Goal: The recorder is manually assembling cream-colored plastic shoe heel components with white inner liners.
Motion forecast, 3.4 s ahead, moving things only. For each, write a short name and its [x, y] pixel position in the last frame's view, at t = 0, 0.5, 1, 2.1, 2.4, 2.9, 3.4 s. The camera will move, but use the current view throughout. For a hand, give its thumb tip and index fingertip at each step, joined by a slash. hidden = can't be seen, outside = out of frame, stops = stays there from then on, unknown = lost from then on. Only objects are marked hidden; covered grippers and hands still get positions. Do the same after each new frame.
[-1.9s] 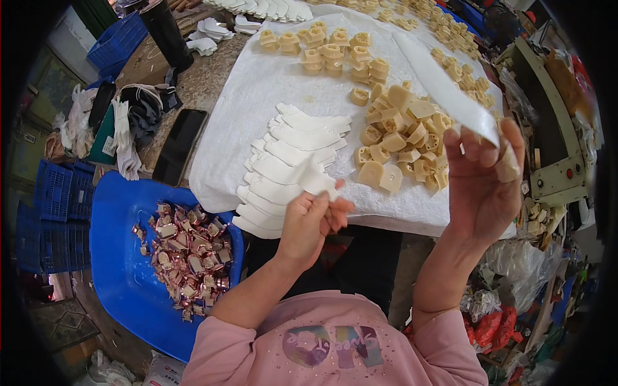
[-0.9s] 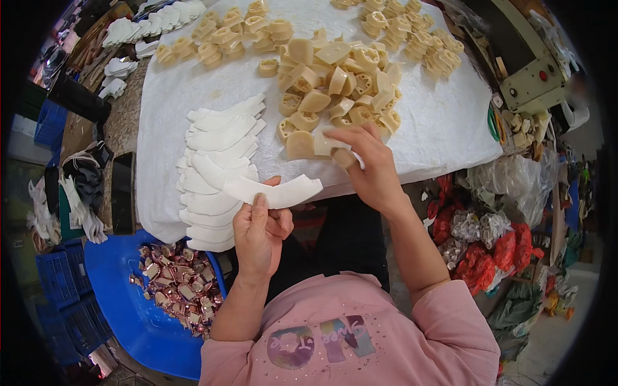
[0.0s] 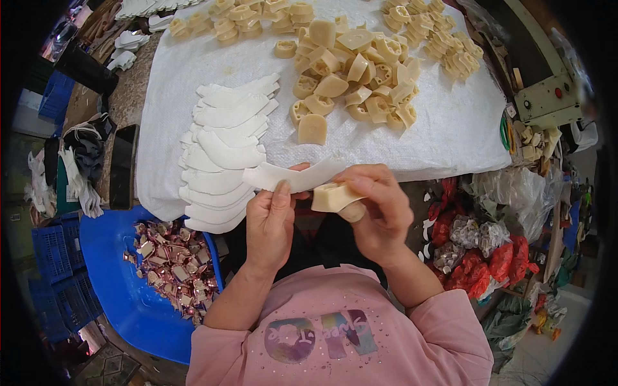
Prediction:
white curved liner strip with metallic pink face: [293, 179] [290, 189] [295, 184] [312, 203] [311, 208] [295, 174] [327, 201]
cream plastic shoe heel: [333, 197] [322, 204] [317, 189] [319, 214] [317, 218] [285, 194] [321, 214]
left hand: [281, 182]/[300, 165] [292, 198]/[315, 178] [292, 195]/[301, 172] [315, 205]/[308, 199] [316, 205]/[303, 209] [283, 205]/[280, 203] [312, 223]/[313, 219]
right hand: [334, 201]/[346, 178] [326, 202]/[335, 191] [323, 194]/[331, 183] [322, 217]/[323, 208] [324, 219]/[319, 216] [320, 216]/[325, 201] [348, 203]/[332, 198]

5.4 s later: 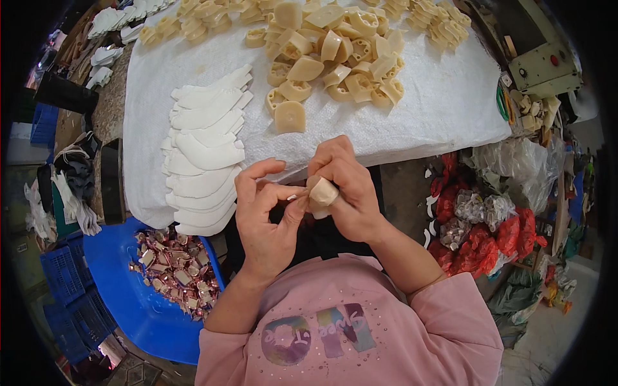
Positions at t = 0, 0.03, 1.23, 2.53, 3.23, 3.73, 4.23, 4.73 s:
white curved liner strip with metallic pink face: [309, 198] [310, 198] [314, 221] [288, 179] [298, 200] [307, 196] [296, 185] [226, 190]
cream plastic shoe heel: [318, 205] [318, 206] [317, 217] [294, 185] [299, 194] [306, 192] [294, 183] [223, 194]
left hand: [305, 195]/[302, 192] [305, 196]/[300, 192] [287, 212]/[301, 158] [308, 220]/[269, 144] [312, 200]/[304, 168] [320, 192]/[295, 178] [303, 181]/[278, 170] [238, 190]/[206, 183]
right hand: [310, 188]/[314, 183] [314, 189]/[315, 184] [300, 187]/[295, 195] [296, 194]/[299, 173] [308, 178]/[312, 173] [314, 171]/[301, 170] [308, 172]/[296, 159] outside

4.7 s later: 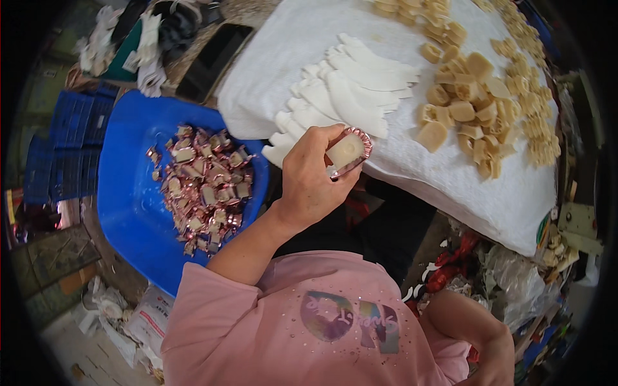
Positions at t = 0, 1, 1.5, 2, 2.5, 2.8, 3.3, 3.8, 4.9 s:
white curved liner strip with metallic pink face: [351, 111] [351, 111] [391, 113] [374, 140] [389, 156] [404, 163] [408, 167] [415, 167] [418, 190]
cream plastic shoe heel: [432, 136] [432, 136] [433, 137] [435, 138] [452, 183] [438, 194] [429, 196] [431, 188] [420, 200]
left hand: [357, 158]/[343, 132] [293, 146]/[292, 124] [362, 149]/[363, 133] [371, 136]/[386, 130] [376, 150]/[395, 148] [396, 161]/[409, 156] [400, 171]/[419, 168] [404, 174]/[414, 163] [409, 195]/[413, 181]
right hand: outside [416, 210]/[428, 197] [422, 148]/[423, 128] [427, 153]/[424, 126] [445, 189]/[459, 173] [428, 200]/[453, 191] [421, 195]/[447, 192] [418, 193]/[443, 192] [413, 209]/[420, 197]

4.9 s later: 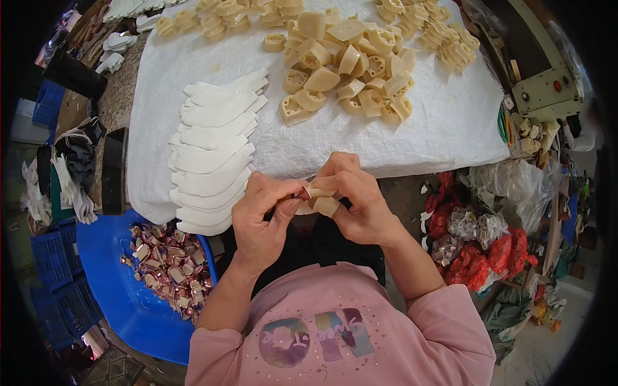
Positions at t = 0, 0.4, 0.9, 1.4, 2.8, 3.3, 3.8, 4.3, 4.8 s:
white curved liner strip with metallic pink face: [303, 193] [314, 201] [292, 169] [327, 192] [311, 190] [315, 199] [312, 198] [307, 191] [312, 216]
cream plastic shoe heel: [313, 200] [320, 210] [279, 187] [320, 206] [317, 201] [321, 205] [326, 194] [316, 203] [319, 218]
left hand: [302, 201]/[300, 184] [321, 201]/[304, 203] [276, 198]/[275, 198] [307, 215]/[311, 210] [308, 200]/[301, 189] [316, 201]/[307, 194] [317, 224]/[313, 189] [300, 200]/[304, 165] [306, 216]/[305, 168]
right hand: [324, 206]/[316, 195] [326, 212]/[311, 208] [318, 203]/[318, 184] [348, 198]/[330, 189] [321, 199]/[317, 183] [316, 202]/[322, 190] [328, 210]/[323, 162] [324, 201]/[317, 180] [312, 204]/[297, 198]

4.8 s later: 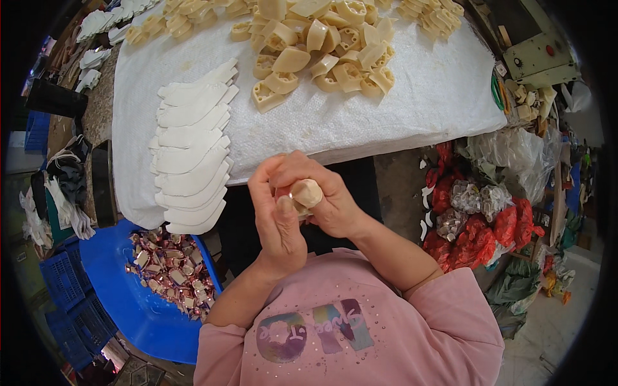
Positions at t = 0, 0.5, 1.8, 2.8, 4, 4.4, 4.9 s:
white curved liner strip with metallic pink face: [293, 204] [279, 185] [275, 182] [296, 192] [287, 182] [286, 181] [298, 165]
cream plastic shoe heel: [299, 206] [286, 192] [283, 184] [299, 190] [281, 183] [287, 183] [311, 167]
left hand: [283, 204]/[281, 154] [275, 195]/[266, 151] [301, 217]/[258, 142] [303, 197]/[284, 167] [305, 189]/[276, 169] [302, 195]/[287, 176] [274, 186]/[272, 163]
right hand: [292, 191]/[277, 187] [293, 193]/[272, 171] [292, 179]/[289, 155] [306, 166]/[295, 168] [314, 176]/[290, 147] [300, 191]/[297, 169] [308, 150]/[299, 147]

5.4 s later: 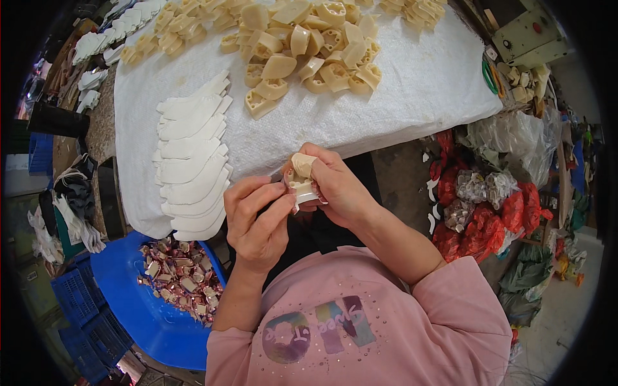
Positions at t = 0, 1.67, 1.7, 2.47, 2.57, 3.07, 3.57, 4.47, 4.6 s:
white curved liner strip with metallic pink face: [293, 184] [284, 192] [280, 191] hidden hidden hidden hidden hidden hidden
cream plastic shoe heel: [303, 187] [285, 186] [281, 184] hidden hidden hidden hidden hidden hidden
fanned stack of white liner strips: [194, 157] [194, 157] [194, 157] [194, 157] [194, 157] [197, 154] [196, 153] [180, 152] [185, 147]
left hand: [292, 200]/[292, 196] [278, 194]/[275, 193] [274, 193]/[271, 192] [154, 267]/[146, 259] [162, 244]/[155, 235] [226, 199]/[222, 189] [229, 198]/[224, 189] [228, 190]/[217, 176] [230, 187]/[219, 171]
right hand: [296, 160]/[293, 170] [283, 167]/[262, 170] [281, 166]/[259, 170] [235, 144]/[217, 132] [236, 141]/[216, 130] [228, 137]/[215, 139] [237, 137]/[219, 143] [221, 171]/[197, 171] [227, 159]/[201, 157]

